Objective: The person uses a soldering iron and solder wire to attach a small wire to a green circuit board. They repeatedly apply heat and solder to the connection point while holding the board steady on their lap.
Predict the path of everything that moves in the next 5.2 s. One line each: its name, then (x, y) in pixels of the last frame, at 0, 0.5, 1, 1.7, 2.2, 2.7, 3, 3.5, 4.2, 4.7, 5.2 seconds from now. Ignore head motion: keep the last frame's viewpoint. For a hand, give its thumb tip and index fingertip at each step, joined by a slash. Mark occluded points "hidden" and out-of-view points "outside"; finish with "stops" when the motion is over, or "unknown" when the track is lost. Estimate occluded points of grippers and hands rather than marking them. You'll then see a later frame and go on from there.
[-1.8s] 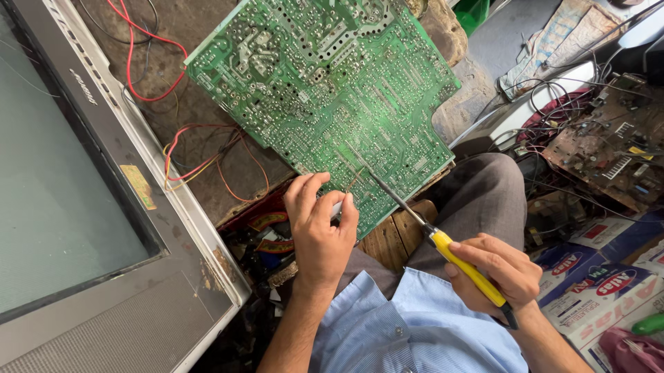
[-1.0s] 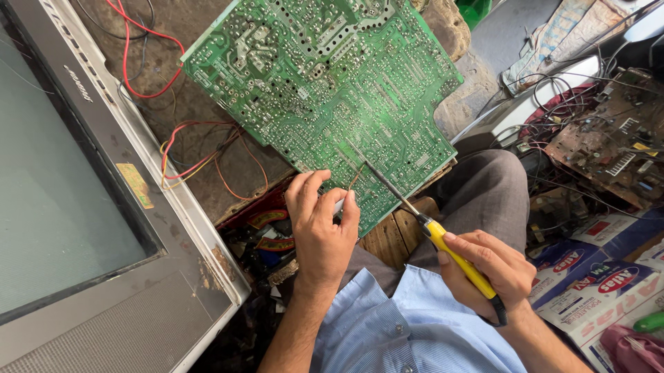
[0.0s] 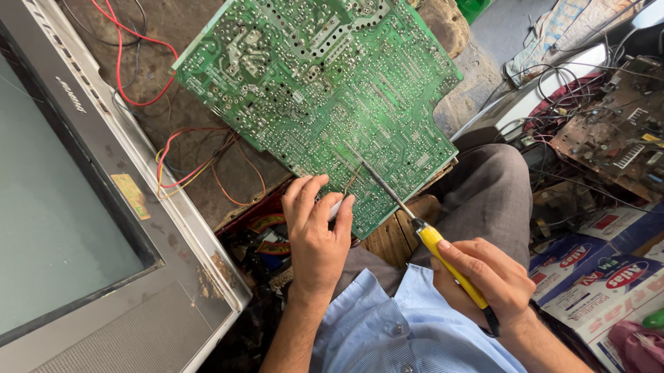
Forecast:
yellow-handled soldering iron: (428, 236) (433, 235) (431, 239) (430, 242) (431, 240) (430, 241) (433, 242) (432, 241) (464, 259) (511, 203) (455, 162)
solder wire on a small white spool: (336, 207) (336, 209) (336, 210) (337, 211) (336, 212) (338, 212) (339, 211) (339, 212) (341, 217) (332, 219) (319, 225)
green circuit board: (333, 88) (333, 88) (333, 88) (333, 88) (333, 88) (333, 88) (333, 88) (333, 88) (333, 88) (329, 94) (324, 104)
left hand: (352, 199)/(341, 198) (352, 201)/(342, 200) (352, 201)/(342, 199) (353, 202)/(343, 200) (353, 204)/(343, 203) (353, 203)/(345, 202) (355, 203)/(345, 203) (355, 204)/(347, 202) (357, 210)/(348, 210) (351, 208)/(343, 209) (335, 213)/(328, 214)
right hand: (433, 251)/(438, 238) (442, 255)/(447, 239) (437, 254)/(445, 238) (435, 260)/(441, 246) (435, 263)/(442, 244) (436, 258)/(441, 245) (441, 258)/(446, 243) (440, 258)/(446, 246) (476, 271)/(480, 260) (523, 220)/(536, 204) (461, 208)/(475, 169)

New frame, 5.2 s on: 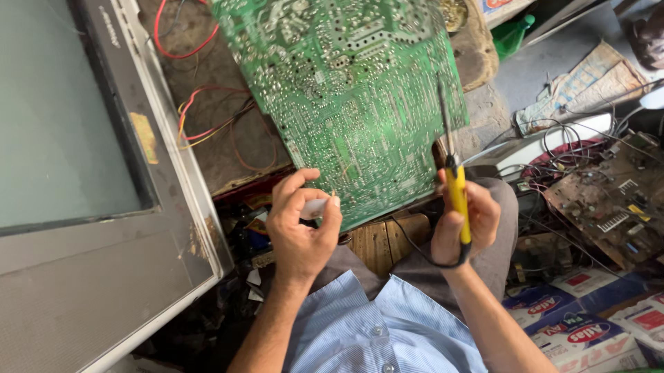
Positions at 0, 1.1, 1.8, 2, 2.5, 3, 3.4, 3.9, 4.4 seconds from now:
yellow-handled soldering iron: (455, 180) (456, 256) (428, 257) (425, 256) (425, 258) (424, 254) (459, 253) (431, 255) (427, 253)
solder wire on a small white spool: (315, 207) (329, 246) (326, 240) (326, 240) (327, 240) (328, 239) (325, 240) (328, 237) (329, 236)
left hand: (334, 200)/(326, 199) (342, 232)/(332, 239) (341, 230)/(330, 233) (340, 229)/(331, 234) (341, 229)/(332, 233) (343, 228)/(334, 232) (342, 230)/(333, 234) (342, 226)/(332, 227) (343, 226)/(332, 227)
right hand: (451, 223)/(471, 191) (465, 272)/(476, 253) (441, 273)/(444, 257) (436, 272)/(440, 256) (436, 270)/(437, 258) (435, 265)/(442, 252) (470, 276)/(480, 256) (442, 269)/(449, 256) (437, 268)/(444, 255)

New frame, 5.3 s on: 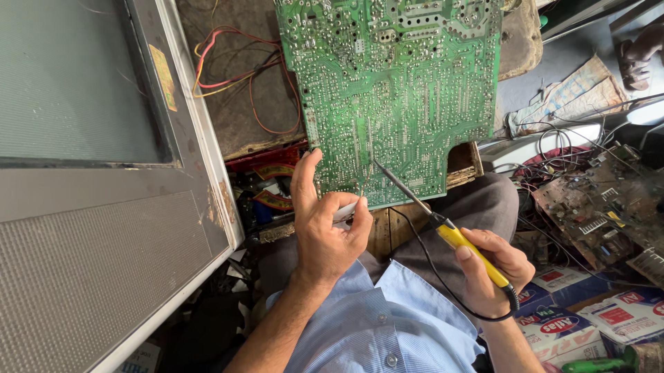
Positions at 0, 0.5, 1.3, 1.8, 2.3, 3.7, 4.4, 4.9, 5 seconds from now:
yellow-handled soldering iron: (449, 233) (449, 235) (466, 249) (461, 239) (447, 230) (467, 239) (455, 239) (448, 234) (446, 234)
right hand: (464, 246)/(468, 232) (464, 247)/(465, 234) (482, 260)/(482, 247) (473, 251)/(484, 239) (460, 242)/(470, 230) (488, 252)/(489, 243) (471, 251)/(478, 239) (463, 243)/(472, 234) (460, 246)/(469, 236)

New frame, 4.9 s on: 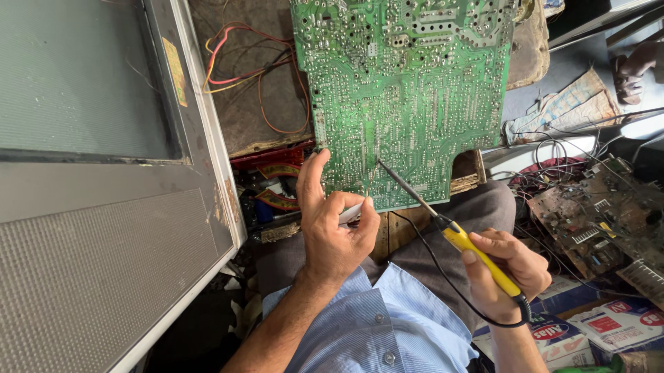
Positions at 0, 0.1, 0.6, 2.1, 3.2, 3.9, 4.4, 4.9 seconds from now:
yellow-handled soldering iron: (454, 235) (452, 236) (453, 232) (476, 250) (452, 239) (459, 230) (451, 225) (452, 228)
right hand: (469, 245)/(478, 236) (466, 248)/(476, 238) (469, 245)/(470, 235) (491, 263)/(499, 252) (465, 249)/(471, 240) (475, 244)/(482, 235) (465, 238)/(473, 230) (465, 239)/(474, 232)

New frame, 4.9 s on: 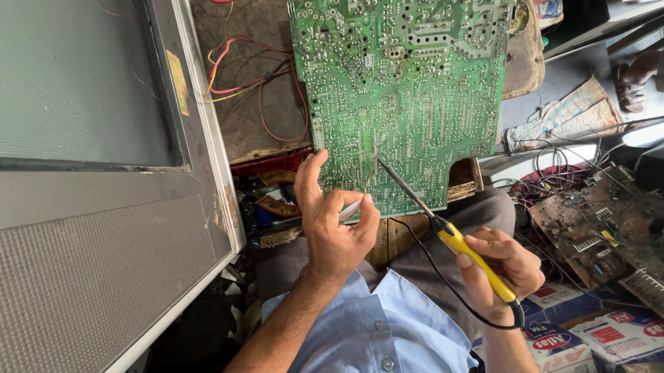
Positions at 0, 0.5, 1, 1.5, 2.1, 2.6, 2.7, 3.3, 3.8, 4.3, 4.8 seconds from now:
yellow-handled soldering iron: (451, 236) (451, 225) (451, 217) (447, 229) (451, 224) (450, 227) (451, 226) (453, 226) (452, 227) (450, 230) (491, 251)
solder wire on a small white spool: (352, 209) (352, 206) (345, 206) (347, 212) (348, 214) (351, 217) (352, 216) (351, 218) (352, 218) (353, 218) (299, 258)
left hand: (368, 199)/(359, 203) (369, 195)/(358, 198) (363, 194)/(351, 194) (367, 200)/(354, 201) (366, 204)/(355, 208) (368, 205)/(356, 209) (369, 205)/(357, 210) (369, 205)/(358, 209) (370, 206)/(358, 210) (370, 206)/(359, 211) (268, 285)/(263, 279)
right hand: (464, 248)/(472, 241) (465, 238)/(474, 229) (467, 229)/(473, 213) (461, 239)/(468, 228) (463, 236)/(470, 224) (465, 236)/(468, 225) (467, 236)/(471, 225) (468, 235)/(469, 224) (470, 238)/(469, 227) (464, 239)/(470, 229) (513, 263)/(514, 247)

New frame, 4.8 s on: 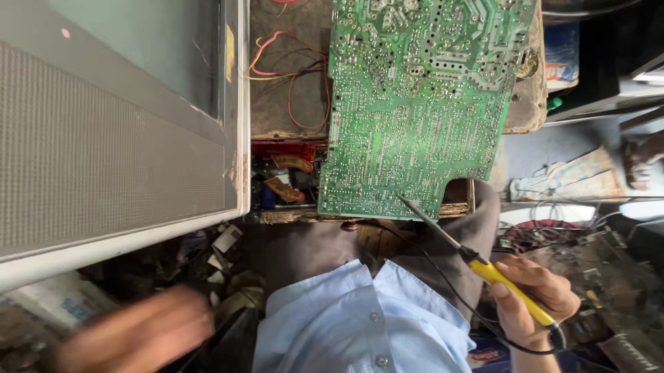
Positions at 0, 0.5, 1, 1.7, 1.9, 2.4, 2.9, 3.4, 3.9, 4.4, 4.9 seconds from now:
yellow-handled soldering iron: (481, 266) (504, 250) (477, 242) (453, 233) (453, 232) (453, 228) (470, 243) (460, 237) (452, 232) (450, 233) (455, 228)
solder wire on a small white spool: (300, 237) (247, 263) (358, 201) (359, 203) stops
left hand: (267, 256)/(263, 251) (263, 260)/(255, 257) (376, 192)/(367, 194) (375, 193)/(363, 197) (375, 194)/(364, 198) stops
right hand: (501, 280)/(504, 266) (523, 266)/(526, 257) (492, 254)/(501, 246) (464, 244)/(474, 236) (462, 240)/(472, 233) (468, 238)/(474, 229) (484, 255)/(492, 250) (473, 250)/(483, 243) (464, 242)/(473, 235) (458, 243)/(468, 235) (471, 240)/(471, 230)

